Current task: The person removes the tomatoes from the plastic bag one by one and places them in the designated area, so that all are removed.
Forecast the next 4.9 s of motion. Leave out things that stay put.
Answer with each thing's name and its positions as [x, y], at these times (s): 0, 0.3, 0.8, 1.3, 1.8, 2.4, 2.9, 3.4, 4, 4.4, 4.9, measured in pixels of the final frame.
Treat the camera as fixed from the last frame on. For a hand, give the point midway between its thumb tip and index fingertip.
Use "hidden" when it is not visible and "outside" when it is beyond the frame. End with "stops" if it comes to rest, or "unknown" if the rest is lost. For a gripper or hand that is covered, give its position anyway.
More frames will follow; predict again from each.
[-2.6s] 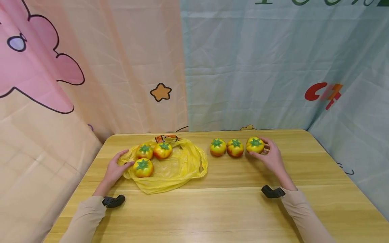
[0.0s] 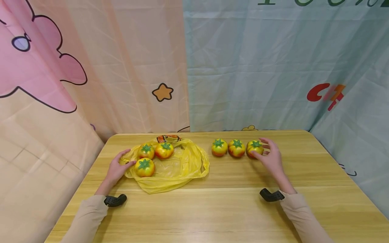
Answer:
right hand: [255, 145] [247, 146] [233, 150] [213, 152] [195, 154] [179, 150] [168, 148] [164, 145] [162, 147] [161, 150] [162, 151]

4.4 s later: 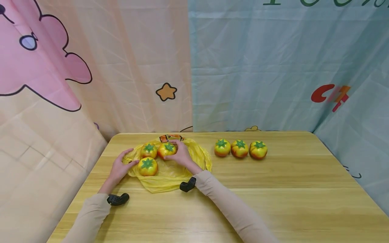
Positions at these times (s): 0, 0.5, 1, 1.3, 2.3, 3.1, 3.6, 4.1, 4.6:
yellow-red tomato: [167, 151] [167, 151] [168, 151] [170, 150] [180, 149] [198, 148] [211, 151] [221, 154] [229, 157]
right hand: [164, 149] [165, 150] [165, 151] [167, 150] [179, 149] [197, 148] [210, 150] [220, 155] [228, 157]

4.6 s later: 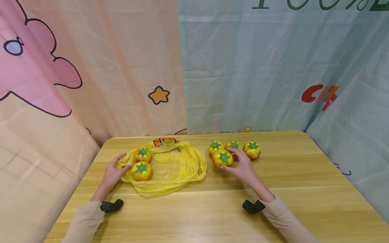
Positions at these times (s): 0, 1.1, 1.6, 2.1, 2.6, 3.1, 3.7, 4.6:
yellow-red tomato: [222, 159] [218, 166] stops
right hand: [222, 159] [217, 166] [218, 165] [219, 164] [219, 161] [211, 159] [191, 161] [165, 167]

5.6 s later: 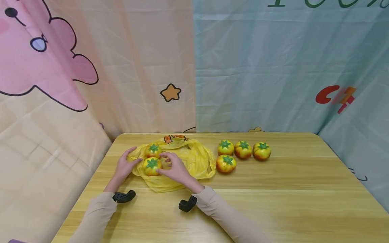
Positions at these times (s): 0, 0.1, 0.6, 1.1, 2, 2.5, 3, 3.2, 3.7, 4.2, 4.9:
yellow-red tomato: [153, 167] [153, 167] [152, 166] [152, 166] [152, 167] [151, 166] [156, 164] [160, 163] [173, 159] [186, 157] [203, 155]
right hand: [155, 163] [155, 163] [152, 166] [151, 167] [150, 168] [150, 167] [155, 165] [159, 164] [172, 160] [186, 158] [203, 157]

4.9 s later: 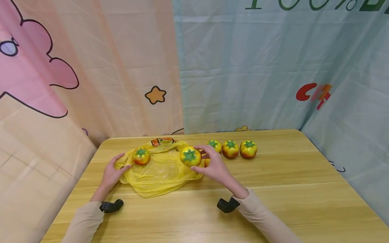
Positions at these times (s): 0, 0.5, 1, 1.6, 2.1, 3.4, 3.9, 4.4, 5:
yellow-red tomato: [190, 157] [202, 155] [215, 153] [227, 157] [232, 161] stops
right hand: [191, 159] [202, 157] [216, 155] [229, 158] [234, 162] [237, 165] [238, 164] [238, 163] [235, 157]

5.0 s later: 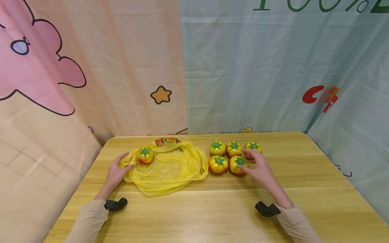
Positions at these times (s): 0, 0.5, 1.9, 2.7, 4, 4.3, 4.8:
right hand: [239, 159] [221, 157] [176, 161] [159, 157] [145, 150] [144, 150] [142, 154]

